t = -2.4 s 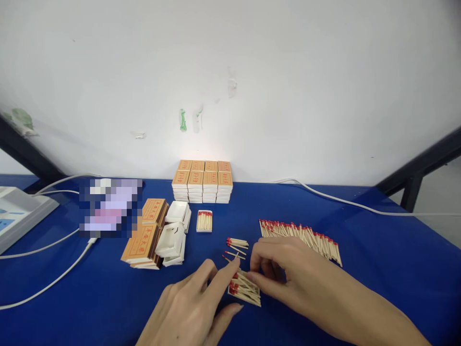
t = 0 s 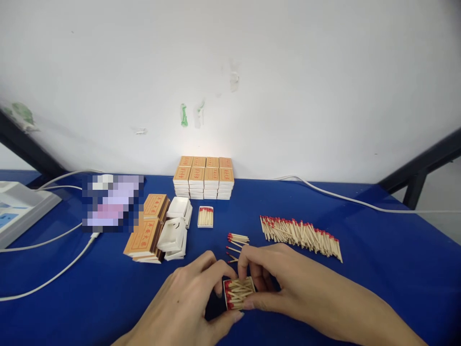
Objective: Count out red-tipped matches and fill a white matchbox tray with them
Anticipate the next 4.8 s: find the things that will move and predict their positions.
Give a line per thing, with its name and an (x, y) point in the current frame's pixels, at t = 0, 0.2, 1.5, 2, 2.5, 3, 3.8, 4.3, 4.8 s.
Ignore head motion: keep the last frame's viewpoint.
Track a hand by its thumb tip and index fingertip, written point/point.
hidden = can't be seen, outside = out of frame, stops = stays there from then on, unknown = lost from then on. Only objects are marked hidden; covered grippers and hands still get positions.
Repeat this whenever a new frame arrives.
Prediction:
white matchbox tray with matches: (240, 293) (241, 294) (245, 307) (242, 301) (237, 295) (237, 300) (238, 300) (234, 289) (233, 284)
left hand: (229, 312)/(236, 294) (228, 313)/(237, 294) (228, 324)/(237, 302) (231, 313)/(242, 300) (227, 313)/(236, 289) (227, 316)/(235, 296) (229, 316)/(236, 298) (225, 303)/(232, 286) (224, 297)/(230, 281)
right hand: (240, 300)/(248, 290) (241, 292)/(250, 287) (250, 306)/(256, 292) (246, 239)/(253, 249) (245, 242)/(248, 247) (240, 257)/(241, 253) (242, 244)/(239, 233) (243, 243)/(240, 249) (249, 241)/(244, 245)

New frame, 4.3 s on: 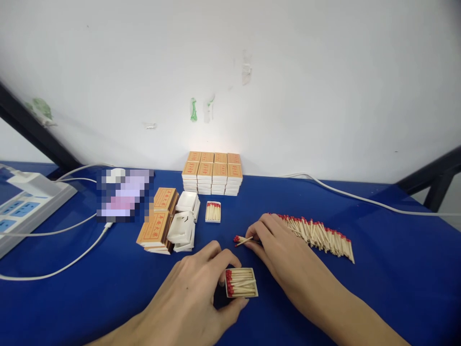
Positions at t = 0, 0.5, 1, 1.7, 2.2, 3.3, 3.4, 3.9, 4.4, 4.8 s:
white matchbox tray with matches: (241, 283) (240, 278) (238, 271) (237, 269) (237, 268) (243, 267) (244, 267) (247, 268) stops
small bunch of red-tipped matches: (243, 239) (250, 235) (267, 222) (239, 268) (237, 273) hidden hidden hidden hidden hidden
left hand: (232, 295)/(240, 280) (231, 290)/(237, 274) (232, 282)/(235, 270) (238, 278)/(234, 270) (234, 277)/(234, 260) (230, 278)/(242, 269) (233, 279)/(243, 267) (239, 277)/(245, 262) (242, 283)/(243, 265) (248, 276)/(248, 266)
right hand: (251, 239)/(247, 245) (257, 237)/(252, 240) (271, 222)/(267, 226) (261, 273)/(249, 275) (247, 271)/(245, 280) (247, 267)/(250, 279) (248, 267)/(251, 279) (248, 267)/(250, 278) (250, 269)/(251, 281) (251, 271)/(251, 279)

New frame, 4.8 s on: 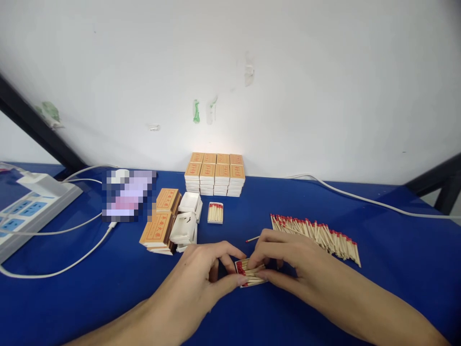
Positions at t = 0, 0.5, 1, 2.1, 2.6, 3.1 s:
white matchbox tray with matches: (250, 272) (248, 277) (247, 275) (246, 274) (241, 267) (245, 264)
left hand: (250, 278)/(251, 268) (247, 293)/(247, 277) (243, 292)/(246, 281) (241, 292)/(244, 270) (243, 285)/(238, 275) (226, 280)/(241, 248)
right hand: (254, 273)/(254, 281) (252, 277)/(252, 284) (244, 278)/(245, 284) (259, 237)/(258, 243) (246, 271)/(248, 280) (254, 282)/(238, 258)

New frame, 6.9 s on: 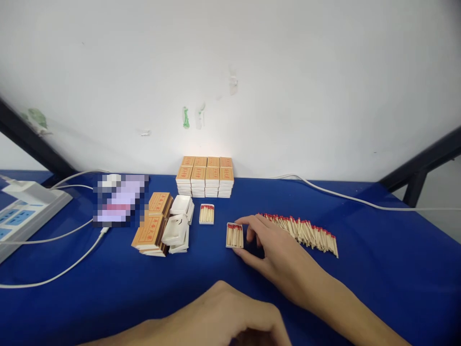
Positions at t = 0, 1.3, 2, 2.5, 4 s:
white matchbox tray with matches: (235, 235) (220, 215) stops
empty white tray with dark mark: (175, 230) (175, 230) (175, 230) (175, 230) (231, 242)
right hand: (239, 248)/(235, 229) (225, 224)/(222, 210) (199, 236)/(192, 225) (183, 240)/(183, 245) (245, 252)/(240, 263)

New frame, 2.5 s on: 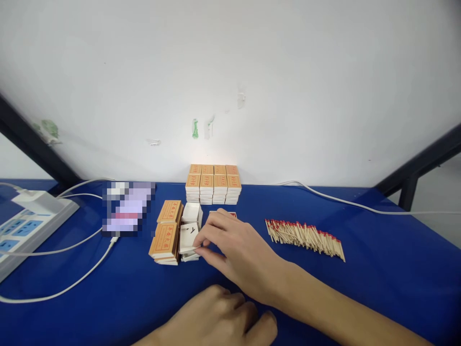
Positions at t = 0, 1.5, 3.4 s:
empty white tray with dark mark: (189, 237) (246, 248) (250, 251)
left hand: (248, 316)/(254, 329) (242, 279)/(251, 266) (248, 304)/(257, 269)
right hand: (198, 247)/(199, 252) (262, 258)/(258, 269) (274, 258)/(265, 272)

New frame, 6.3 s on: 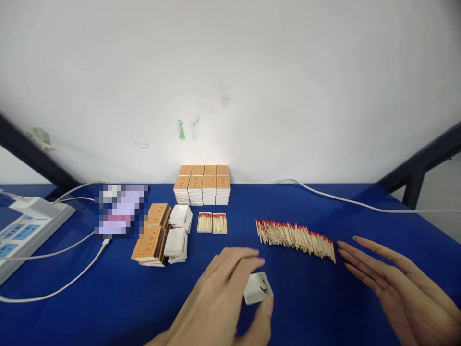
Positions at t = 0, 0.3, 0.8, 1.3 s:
left hand: (256, 293)/(266, 262) (299, 272)/(260, 226) (312, 291)/(268, 232) (318, 299)/(269, 234)
right hand: (367, 255)/(354, 241) (352, 251)/(343, 238) (338, 244)/(333, 233) (331, 243)/(325, 231)

